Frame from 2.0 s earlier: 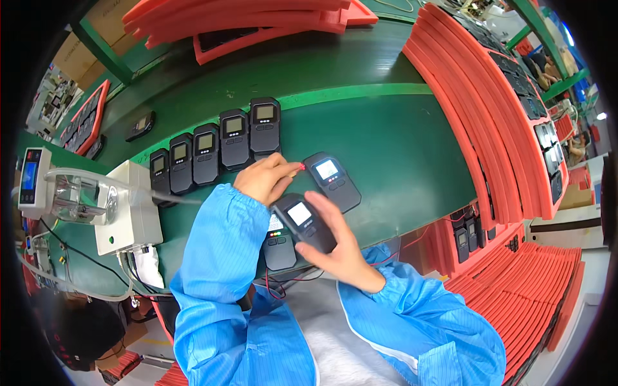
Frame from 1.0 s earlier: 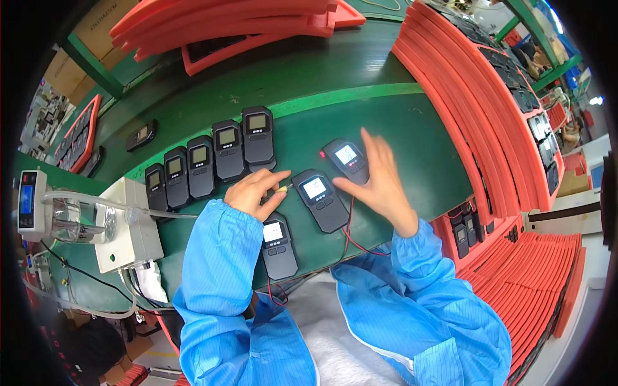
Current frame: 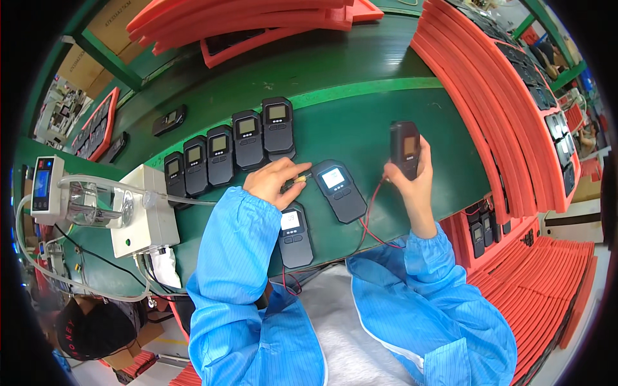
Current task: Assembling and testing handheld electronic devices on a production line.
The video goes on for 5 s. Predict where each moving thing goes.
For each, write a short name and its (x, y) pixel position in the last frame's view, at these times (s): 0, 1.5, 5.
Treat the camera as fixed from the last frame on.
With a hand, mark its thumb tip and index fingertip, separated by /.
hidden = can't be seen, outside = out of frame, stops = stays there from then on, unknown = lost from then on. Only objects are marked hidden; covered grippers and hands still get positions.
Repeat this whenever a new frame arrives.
clear tube with yellow nozzle: (188, 201) (213, 200) (213, 200)
right hand: (386, 166)/(407, 134) (537, 76)/(533, 71) unknown

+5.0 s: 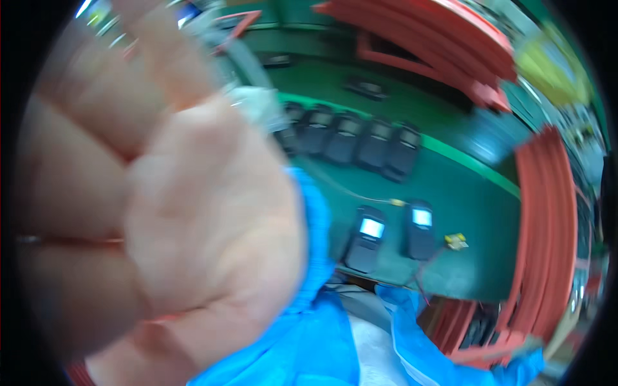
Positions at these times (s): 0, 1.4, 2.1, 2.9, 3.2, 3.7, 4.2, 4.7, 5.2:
stack of red foam trays filled with testers: (546, 227) (554, 242) (559, 233) (543, 245) (543, 245) (543, 243) (550, 238) (545, 235) (564, 248)

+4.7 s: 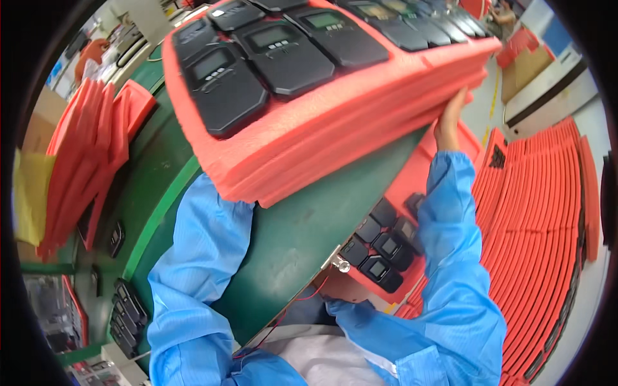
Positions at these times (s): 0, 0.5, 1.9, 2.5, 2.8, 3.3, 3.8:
clear tube with yellow nozzle: (130, 354) (130, 354) (130, 354) (133, 371) (134, 373) (128, 371) (125, 371)
stack of red foam trays filled with testers: (319, 96) (379, 55) (398, 24) stops
left hand: (229, 111)/(237, 106) (331, 85)/(305, 79) (166, 354)/(157, 346) (169, 336)/(166, 326) (169, 342)/(166, 331) (173, 356)/(172, 347) (169, 360)/(167, 353)
right hand: (466, 91)/(462, 87) (441, 84)/(449, 82) (201, 332)/(186, 321) (201, 371)/(177, 353) (201, 368)/(170, 342) (199, 373)/(177, 337) (189, 362)/(174, 334)

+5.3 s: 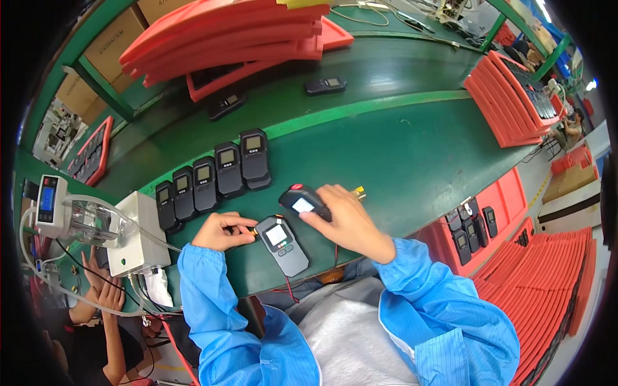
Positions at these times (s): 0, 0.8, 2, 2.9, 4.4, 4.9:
black handheld tester: (306, 205) (331, 171) (424, 176) (440, 104) (425, 80) (430, 82)
clear tube with yellow nozzle: (154, 239) hidden hidden (174, 250) stops
red foam tray: hidden hidden (378, 96) (470, 154) (464, 150) (464, 150)
stack of empty red foam trays: (224, 43) (225, 35) (240, 14) (230, 53) stops
black handheld tester: (325, 85) (325, 85) (325, 85) (325, 85) (278, 84) (279, 152)
black handheld tester: (227, 105) (227, 105) (227, 105) (227, 105) (265, 82) (250, 159)
left hand: (251, 241)/(254, 222) (237, 20)/(233, 5) (275, 15)/(275, 8) (421, 153)/(435, 138) (272, 98)/(261, 75) (261, 154)/(276, 143)
right hand: (308, 220)/(314, 184) (338, 150)/(325, 170) (428, 169)/(433, 166) (447, 99)/(437, 101) (420, 86)/(436, 82) (348, 196)/(336, 176)

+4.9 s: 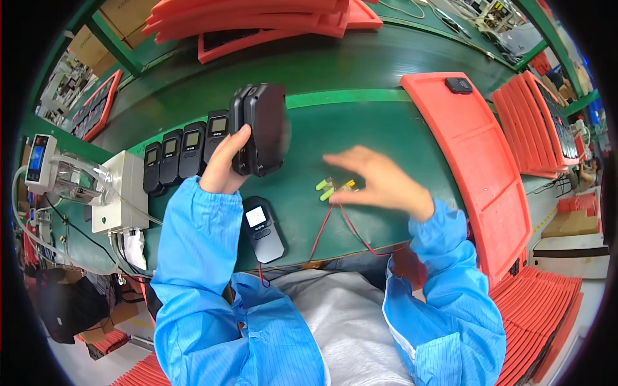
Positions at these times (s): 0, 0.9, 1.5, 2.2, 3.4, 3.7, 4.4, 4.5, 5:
green battery adapter with red wire: (325, 188) (305, 157) hidden hidden hidden hidden hidden hidden hidden
black handheld tester: (268, 128) (257, 143) (264, 146) (385, 180) (359, 191) (368, 191) (379, 190) (387, 190) (380, 199)
black handheld tester: (242, 130) (227, 148) (236, 160) (200, 139) (221, 148) stops
left hand: (251, 127)/(272, 117) (285, 181)/(280, 132) (263, 184)/(274, 131) (160, 133)/(203, 105) (190, 123)/(240, 119) stops
right hand: (339, 188)/(331, 163) (308, 171)/(320, 144) (296, 188)/(310, 145) (396, 186)/(400, 169) (378, 189)/(385, 165) (398, 183)/(370, 180) (400, 181)/(378, 195) (406, 182)/(384, 195) (408, 188)/(378, 197)

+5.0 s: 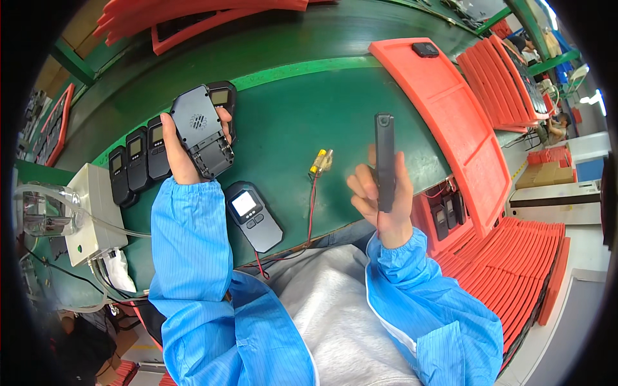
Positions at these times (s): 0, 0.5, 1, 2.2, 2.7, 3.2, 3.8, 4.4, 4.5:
yellow battery adapter with red wire: (322, 162) (322, 162) (322, 162) (303, 157) (232, 189) (235, 163) hidden hidden hidden
black handheld tester: (385, 162) (354, 161) (341, 146) (223, 133) (243, 168) (243, 130) (299, 151) (305, 179) (302, 180)
black handheld tester: (202, 131) (202, 132) (211, 135) (200, 129) (232, 192) (218, 135) (234, 153) (214, 146) (213, 146)
left hand: (157, 115)/(208, 97) (157, 115)/(208, 98) (176, 117)/(217, 93) (186, 112)/(232, 93) (236, 130)/(267, 110) (230, 121)/(234, 91) (224, 147)/(239, 100) (163, 126)/(202, 100) (160, 130)/(198, 100)
right hand: (402, 151)/(373, 163) (363, 155)/(349, 143) (360, 149)/(339, 135) (304, 176)/(310, 157) (272, 191)/(246, 177) (279, 172)/(261, 145) (313, 171)/(300, 154) (321, 189)/(315, 184) (318, 191)/(318, 186)

